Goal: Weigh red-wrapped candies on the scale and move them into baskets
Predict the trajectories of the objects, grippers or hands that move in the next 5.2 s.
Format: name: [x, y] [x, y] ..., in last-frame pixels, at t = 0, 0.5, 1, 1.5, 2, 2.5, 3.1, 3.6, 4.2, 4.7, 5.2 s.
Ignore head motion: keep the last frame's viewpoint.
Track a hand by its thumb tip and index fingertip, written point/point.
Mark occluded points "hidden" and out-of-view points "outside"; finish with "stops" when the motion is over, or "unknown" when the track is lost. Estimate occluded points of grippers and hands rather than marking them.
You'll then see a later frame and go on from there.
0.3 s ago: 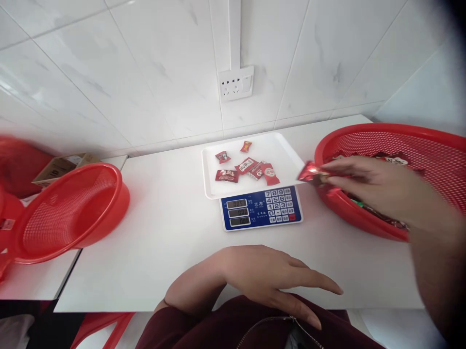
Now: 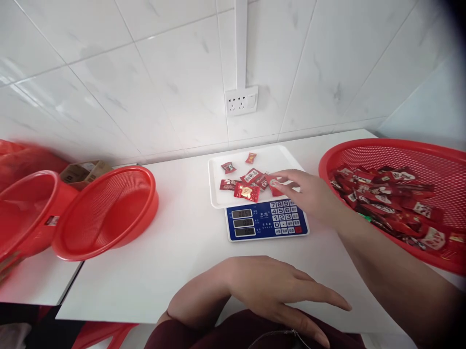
small dark red candy: [228, 168] [228, 168] [228, 168] [228, 168] [228, 168] [228, 168] [233, 173] [228, 170] [222, 166] [179, 180] [165, 189]
left hand: outside/[354, 308] outside/[353, 312] outside/[355, 314] [270, 232]/[271, 215] [171, 214]/[161, 206] [224, 193]/[232, 168] [233, 182]/[237, 174] [227, 180]/[237, 170] [222, 170]/[227, 156] [186, 171]/[185, 159] [252, 200]/[260, 178]
right hand: [272, 183]/[265, 175] [323, 211]/[317, 207] [307, 215]/[302, 210] [271, 202]/[266, 187] [301, 213]/[291, 202] [306, 244]/[296, 237] [315, 249]/[303, 240] [316, 249]/[303, 241] [316, 248]/[302, 240] [312, 246]/[299, 238] [258, 190]/[254, 170]

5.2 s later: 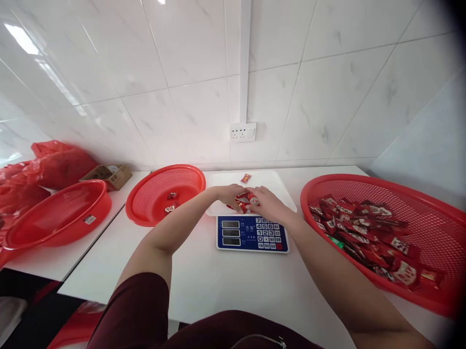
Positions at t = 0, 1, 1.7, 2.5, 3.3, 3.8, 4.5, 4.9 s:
red candy packet with round label: [253, 203] [258, 186] hidden hidden hidden hidden hidden hidden
red and gold candy packet: [242, 204] hidden [185, 207] hidden hidden hidden hidden hidden
green candy: [334, 241] [334, 241] [334, 241] [334, 241] [334, 241] [334, 241] [334, 241] [372, 223]
left hand: [241, 212]/[251, 195] [198, 189]/[199, 188] [256, 273]/[259, 272] [250, 262]/[254, 265] [273, 281]/[276, 285] [271, 275]/[274, 277] [269, 273]/[272, 276] [268, 272]/[272, 276]
right hand: [248, 205]/[247, 187] [251, 190]/[250, 181] [234, 181]/[234, 177] [293, 178]/[286, 167] [367, 240]/[362, 232] [390, 224]/[378, 213] [343, 250]/[317, 222] [360, 234]/[348, 223]

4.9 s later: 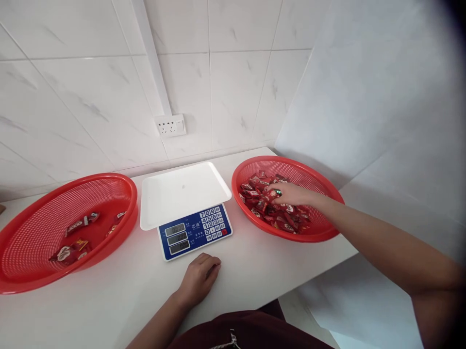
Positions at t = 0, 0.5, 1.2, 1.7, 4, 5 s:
green candy: [277, 192] [287, 172] [197, 184] [196, 181] [195, 202] [195, 202]
red patterned candy packet: hidden [273, 177] [194, 194] [182, 194] stops
left hand: [218, 265]/[222, 266] [217, 263]/[220, 265] [173, 198]/[165, 186] [154, 223]/[147, 210] [218, 279]/[226, 278] [214, 278]/[220, 273]
right hand: [273, 202]/[266, 196] [272, 176]/[272, 172] [187, 192]/[187, 188] [192, 185]/[190, 180] [288, 206]/[281, 204] [271, 208]/[266, 193]

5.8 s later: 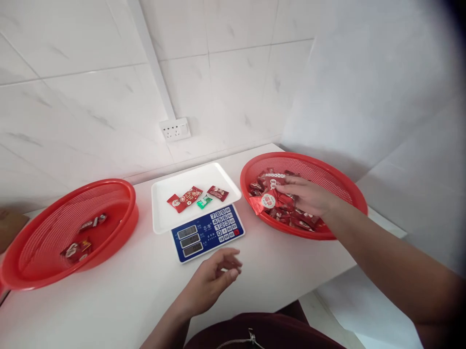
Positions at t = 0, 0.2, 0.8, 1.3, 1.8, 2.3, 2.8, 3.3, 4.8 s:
bright red candy packet with white circle: [264, 203] [233, 232] [191, 216] [189, 213] [190, 209] stops
red candy packet with white print: [275, 181] [246, 210] [241, 250] [247, 259] [246, 256] [230, 261] [228, 268] [237, 265] hidden
left hand: [238, 270]/[241, 253] [235, 249]/[229, 221] [194, 222]/[193, 211] [176, 212]/[175, 204] [240, 272]/[235, 248] [231, 272]/[227, 262] [230, 270]/[225, 259] [234, 270]/[235, 259] [236, 286]/[241, 272]
right hand: [274, 186]/[265, 183] [242, 217]/[235, 214] [229, 244]/[223, 233] [236, 250]/[231, 241] [240, 246]/[239, 244] [230, 255]/[224, 243] [227, 260]/[235, 266] [240, 257]/[240, 258] unknown

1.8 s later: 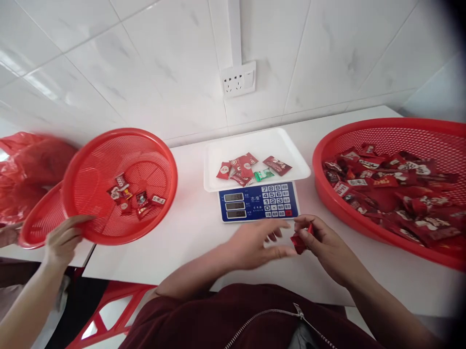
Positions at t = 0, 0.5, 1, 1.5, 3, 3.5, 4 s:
red candy packet with white print: [301, 238] [279, 237] [275, 242] [288, 243] hidden hidden hidden
left hand: [294, 252]/[289, 227] [279, 247]/[274, 236] [277, 245]/[273, 232] [282, 246]/[284, 237] [279, 260]/[286, 250] stops
right hand: [296, 227]/[293, 224] [282, 232]/[274, 217] [275, 234]/[282, 243] [295, 237]/[294, 238] unknown

